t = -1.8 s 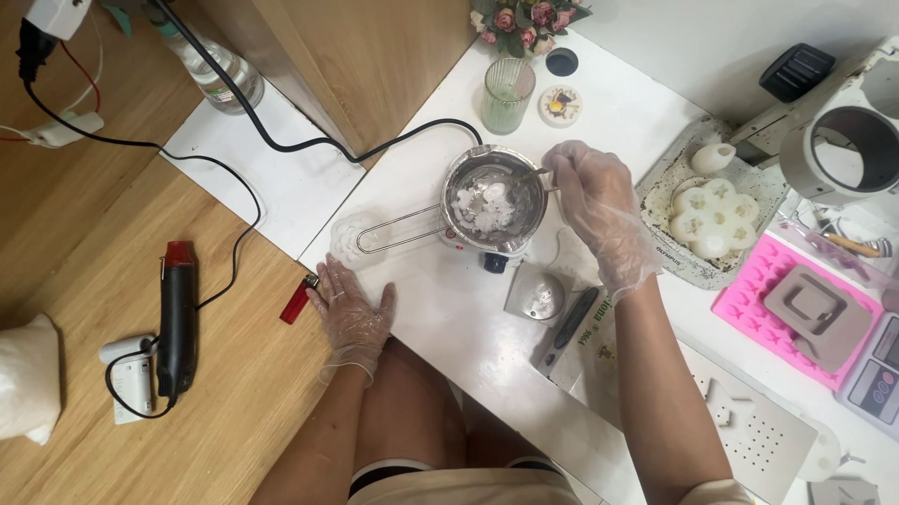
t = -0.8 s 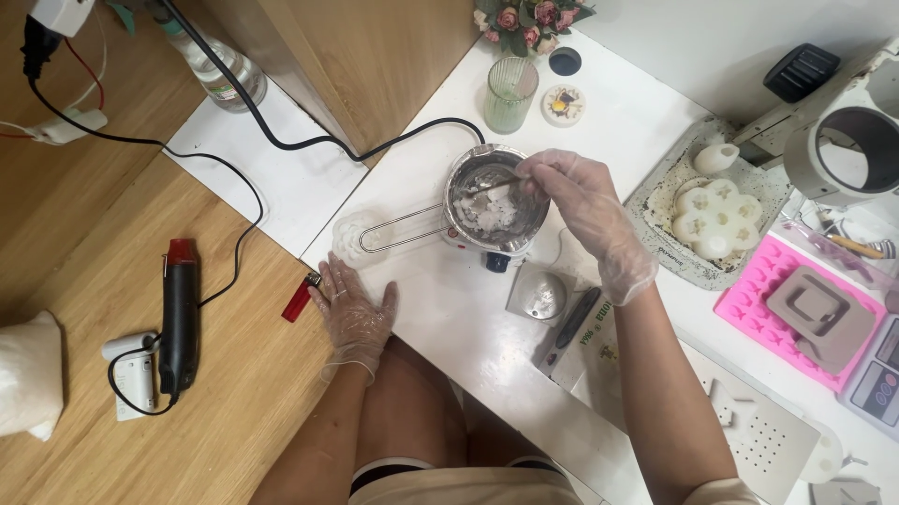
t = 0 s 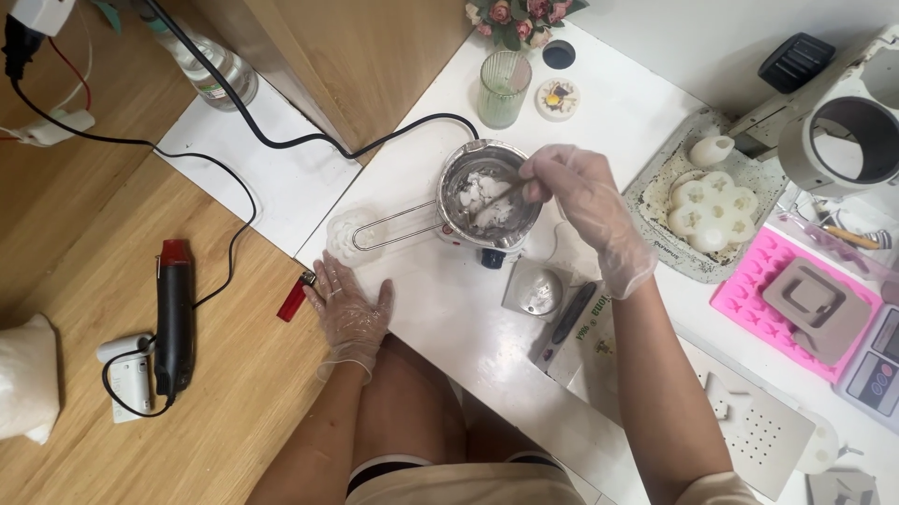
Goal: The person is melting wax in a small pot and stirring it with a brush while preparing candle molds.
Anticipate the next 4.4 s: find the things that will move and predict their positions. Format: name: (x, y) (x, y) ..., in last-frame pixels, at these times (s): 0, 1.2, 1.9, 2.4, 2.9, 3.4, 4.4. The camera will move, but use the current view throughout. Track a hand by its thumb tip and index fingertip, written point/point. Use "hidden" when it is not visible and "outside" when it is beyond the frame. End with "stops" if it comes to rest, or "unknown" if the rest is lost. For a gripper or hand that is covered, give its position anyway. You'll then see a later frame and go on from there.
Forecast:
thin gold stirring spoon: (508, 192) (535, 175) (538, 173) (535, 173) (525, 188) (519, 199) (513, 188)
right hand: (539, 161)/(526, 176) (557, 149)/(546, 172) (559, 143)/(550, 169) (550, 153)/(541, 177) (551, 154)/(540, 174) stops

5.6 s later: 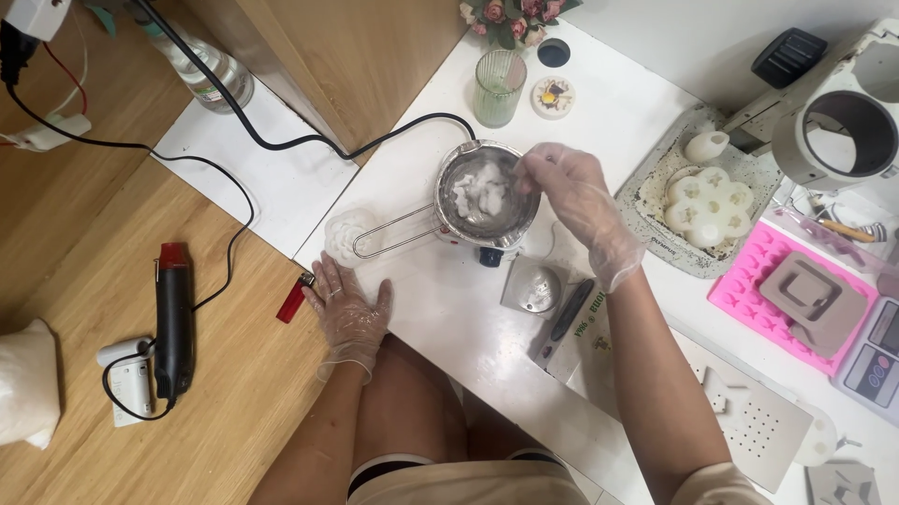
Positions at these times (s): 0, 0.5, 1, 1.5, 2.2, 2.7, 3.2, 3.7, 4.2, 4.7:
thin gold stirring spoon: (515, 180) (502, 199) (514, 184) (524, 159) (530, 175) (530, 172) (531, 178) (523, 179) (526, 166) (527, 177)
right hand: (529, 160)/(521, 177) (523, 164)/(514, 184) (529, 157)/(518, 175) (543, 145)/(531, 158) (547, 148)/(538, 173) (544, 149)/(535, 171) (549, 151)/(540, 175) (544, 154)/(533, 174) (553, 141)/(540, 160) (546, 149)/(538, 173)

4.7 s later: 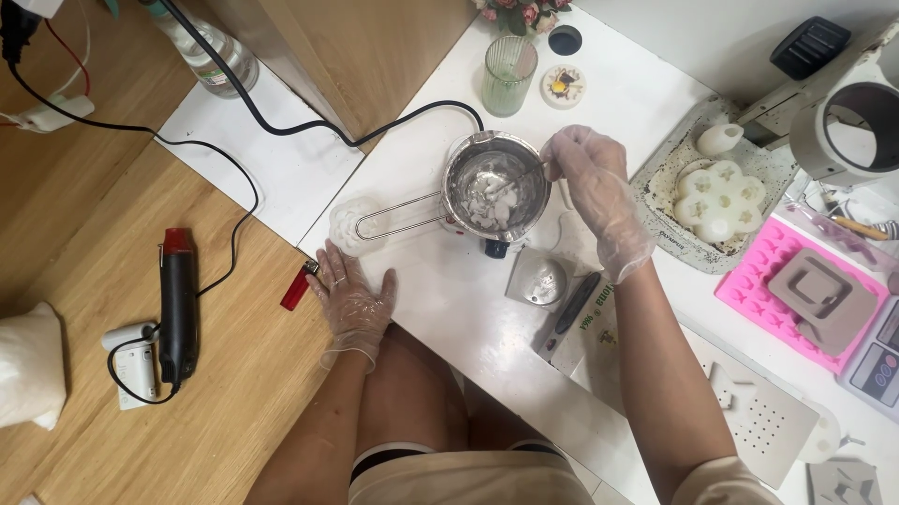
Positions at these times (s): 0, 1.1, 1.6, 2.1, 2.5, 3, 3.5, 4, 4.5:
thin gold stirring spoon: (537, 167) (537, 170) (536, 168) (536, 166) (534, 166) (521, 173) (524, 174) (541, 206) (537, 249)
left hand: (393, 272)/(343, 247) (393, 272)/(342, 246) (394, 272)/(343, 249) (394, 271)/(343, 249) (394, 272)/(343, 248) (394, 273)/(343, 248) (394, 273)/(343, 249) (384, 284)/(335, 258) (514, 262)/(515, 252)
right hand: (557, 138)/(547, 163) (566, 132)/(556, 159) (568, 127)/(557, 157) (572, 125)/(561, 153) (562, 131)/(553, 157) (546, 138)/(540, 164) (548, 143)/(540, 167) (580, 212)/(564, 210) (573, 296)/(558, 273)

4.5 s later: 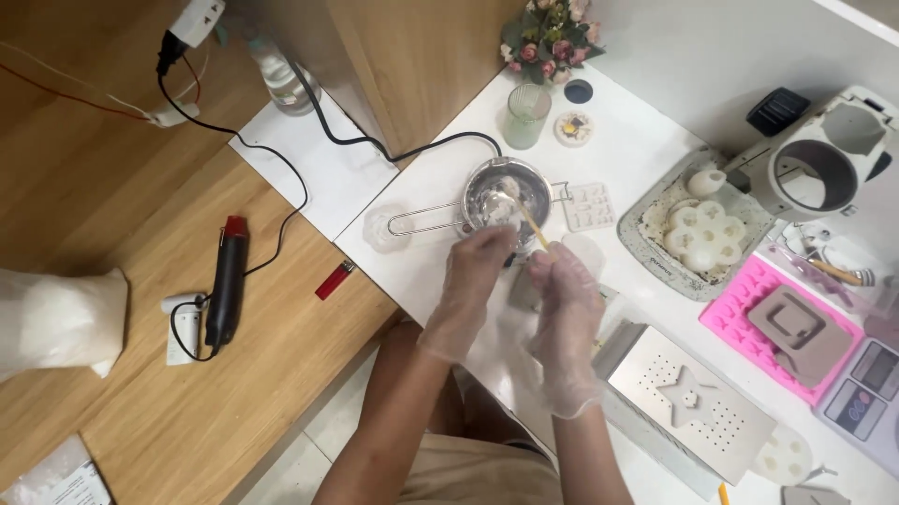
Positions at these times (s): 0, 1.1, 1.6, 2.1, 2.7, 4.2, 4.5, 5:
thin gold stirring spoon: (531, 224) (522, 243) (518, 246) (529, 243) (522, 246) (522, 246) (526, 248) (532, 233)
left hand: (512, 237)/(514, 232) (523, 205)/(525, 206) (516, 202)/(514, 209) (527, 208)/(529, 217) (530, 206)/(528, 208) (517, 196)/(513, 198) (511, 195)/(512, 192) (505, 203)/(519, 202)
right hand: (558, 262)/(548, 247) (522, 288)/(511, 277) (517, 287)/(506, 276) (529, 285)/(517, 276) (521, 288)/(510, 279) (526, 291)/(512, 282) (530, 295)/(517, 287) (533, 274)/(526, 271)

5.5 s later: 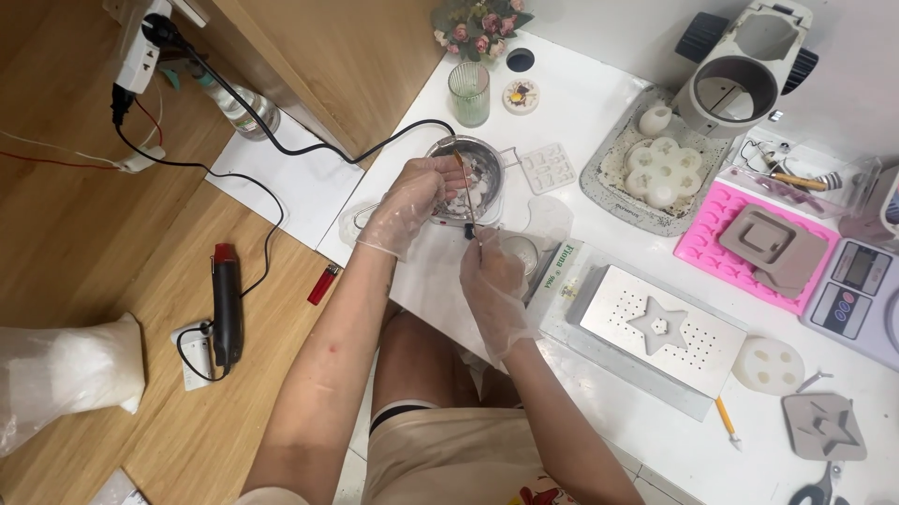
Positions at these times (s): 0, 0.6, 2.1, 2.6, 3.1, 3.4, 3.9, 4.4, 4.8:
thin gold stirring spoon: (468, 196) (489, 194) (469, 157) (472, 162) (470, 170) (476, 155) (476, 155) (473, 146) (481, 142)
left hand: (439, 188)/(467, 168) (417, 181)/(423, 166) (394, 275)/(361, 252) stops
right hand: (475, 241)/(476, 233) (507, 221)/(497, 218) (494, 126)/(490, 138) (495, 127)/(490, 138) (490, 139)/(485, 145) (489, 142)/(485, 144) (493, 137)/(486, 143) (485, 139)/(477, 139) (495, 132)/(488, 134)

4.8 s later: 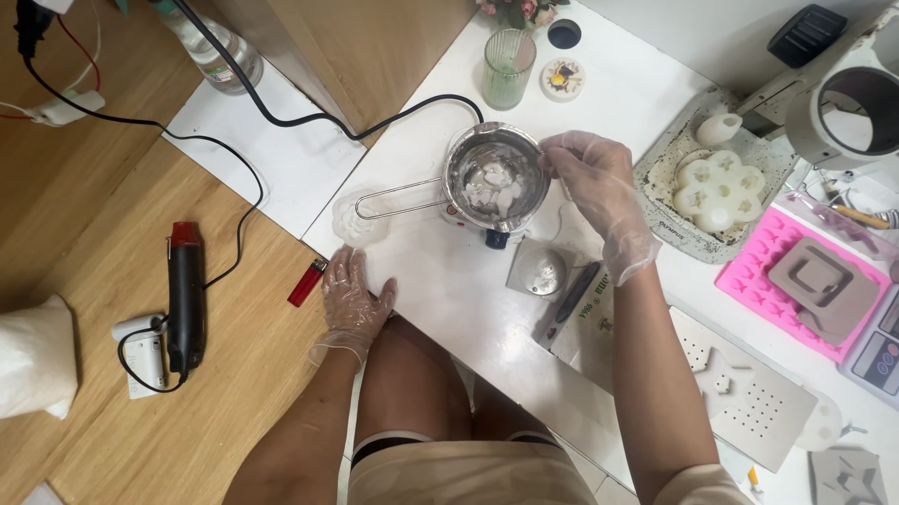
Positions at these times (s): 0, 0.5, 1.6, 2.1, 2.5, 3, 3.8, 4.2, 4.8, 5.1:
thin gold stirring spoon: (531, 154) (531, 152) (526, 158) (534, 166) (529, 160) (527, 169) (512, 173) (527, 175) (518, 183) (510, 185)
right hand: (551, 147)/(541, 147) (561, 148)/(551, 147) (552, 151)/(544, 152) (555, 150)/(548, 159) (551, 152)/(545, 153) (552, 153)/(543, 158) (542, 167)/(535, 168) (552, 162)/(544, 171) (543, 165)/(535, 172) (535, 166)/(526, 170)

